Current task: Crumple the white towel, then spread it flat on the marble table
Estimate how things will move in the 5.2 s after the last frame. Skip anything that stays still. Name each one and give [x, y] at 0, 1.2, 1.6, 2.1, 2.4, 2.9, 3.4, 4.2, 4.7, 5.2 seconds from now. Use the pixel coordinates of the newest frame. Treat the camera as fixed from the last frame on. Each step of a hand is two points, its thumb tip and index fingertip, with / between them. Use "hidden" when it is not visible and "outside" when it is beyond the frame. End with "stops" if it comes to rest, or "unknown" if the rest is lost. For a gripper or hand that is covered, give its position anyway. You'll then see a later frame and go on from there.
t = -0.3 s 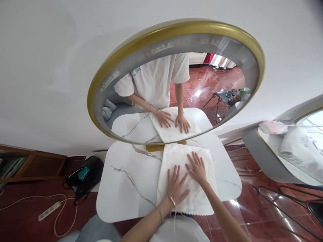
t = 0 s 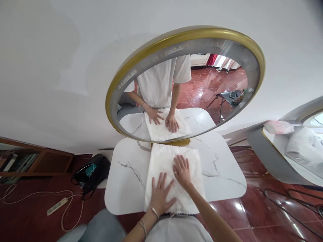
white towel: [173, 177] [157, 182] [137, 176] [136, 164] [133, 166] [137, 191] [137, 165] [154, 183] [162, 177] [135, 182]
left hand: [175, 199]/[173, 181] [158, 197]/[154, 181] [135, 162]/[133, 154] [136, 143]/[137, 138] [129, 147]/[128, 141] [130, 175]/[127, 167] [135, 152]/[132, 144] [149, 188]/[147, 176] [156, 174]/[157, 165] [128, 192]/[127, 181]
right hand: [174, 166]/[173, 157] [161, 169]/[163, 158] [142, 162]/[139, 153] [139, 145]/[138, 138] [132, 148]/[129, 141] [139, 195]/[134, 183] [140, 160]/[140, 150] [159, 202]/[156, 183] [161, 184]/[161, 171] [138, 211]/[131, 194]

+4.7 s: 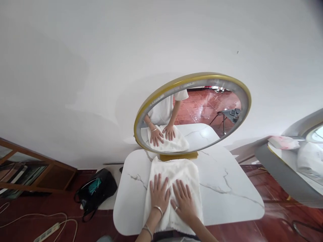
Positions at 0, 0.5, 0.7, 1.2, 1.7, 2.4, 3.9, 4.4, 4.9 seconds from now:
white towel: [173, 192] [146, 196] [148, 195] [183, 186] [193, 189] [202, 185] [202, 157] [201, 153] [222, 116]
left hand: [167, 189]/[168, 178] [137, 208]/[137, 195] [141, 206]/[139, 194] [176, 193]/[174, 182] [186, 191]/[185, 181] [197, 193]/[193, 182] [186, 151]/[186, 149] [190, 144]/[194, 141] [208, 106]/[213, 106]
right hand: [172, 200]/[172, 185] [149, 230]/[142, 208] [153, 227]/[147, 209] [188, 211]/[182, 196] [200, 201]/[193, 192] [211, 191]/[204, 187] [216, 143]/[215, 146] [218, 144]/[224, 140] [247, 103]/[249, 100]

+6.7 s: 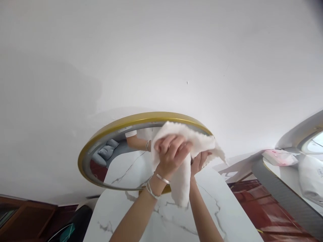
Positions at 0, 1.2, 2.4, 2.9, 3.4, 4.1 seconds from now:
white towel: [186, 153] [168, 187] [150, 177] [160, 194] [135, 159] [124, 174]
left hand: [182, 143]/[190, 145] [153, 186]/[160, 183] [135, 168]/[138, 162] [146, 195]/[149, 193] [114, 150]/[118, 143] [93, 170]/[83, 160]
right hand: [188, 156]/[193, 147] [180, 171]/[182, 169] unknown

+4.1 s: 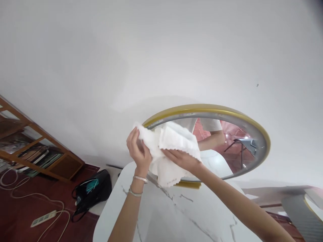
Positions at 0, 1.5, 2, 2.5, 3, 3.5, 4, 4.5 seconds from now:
white towel: [166, 153] [154, 152] [173, 187] [179, 188] [189, 199] [171, 197] [199, 235] [201, 235]
left hand: [144, 141]/[140, 130] [136, 143]/[130, 140] [159, 180]/[157, 178] [167, 179]/[168, 180] [185, 193]/[185, 186] [166, 186]/[167, 179] [188, 214]/[189, 212] [176, 203]/[177, 200]
right hand: [174, 154]/[159, 152] [150, 156]/[140, 154] [174, 181]/[168, 187] [185, 181]/[181, 185] [195, 197]/[187, 190] [180, 196]/[171, 184] [207, 216]/[206, 216] [205, 203]/[209, 204]

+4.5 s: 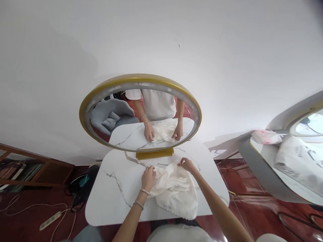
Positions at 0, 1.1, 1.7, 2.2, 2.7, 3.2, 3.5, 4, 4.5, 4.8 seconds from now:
white towel: [174, 187] [187, 165] [207, 193] [191, 189] [193, 173] [191, 166] [195, 168] [195, 169] [192, 168] [199, 181]
left hand: [153, 172]/[155, 169] [149, 159]/[153, 158] [166, 153]/[167, 151] [183, 169]/[183, 161] [189, 156]/[188, 147] [187, 149]/[186, 141] [188, 148]/[185, 141] [188, 147]/[184, 140] [185, 150]/[183, 143] [190, 163]/[187, 153]
right hand: [178, 165]/[180, 165] [222, 152]/[221, 148] [235, 143]/[233, 140] [196, 166]/[194, 159] [195, 153]/[194, 146] [189, 147]/[186, 140] [191, 146]/[189, 140] [197, 156]/[196, 148] [192, 157]/[190, 149] [202, 175]/[201, 164]

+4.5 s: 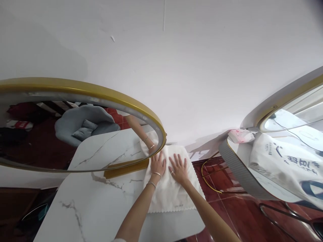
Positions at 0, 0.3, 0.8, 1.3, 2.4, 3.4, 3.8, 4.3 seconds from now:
white towel: [171, 180] [177, 196] [172, 177] [179, 206] [167, 203] [165, 210] [133, 220] [116, 226]
left hand: [164, 160]/[162, 151] [169, 174]/[165, 163] [164, 155]/[160, 148] [173, 208]/[178, 197] [167, 229]/[162, 203] [159, 215]/[154, 200] [126, 228]/[122, 213] [109, 237]/[106, 222]
right hand: [171, 166]/[169, 157] [181, 187]/[180, 175] [174, 165]/[173, 156] [188, 204]/[185, 191] [163, 186]/[162, 173] [162, 189]/[160, 176] [132, 198]/[130, 185] [121, 205]/[119, 192]

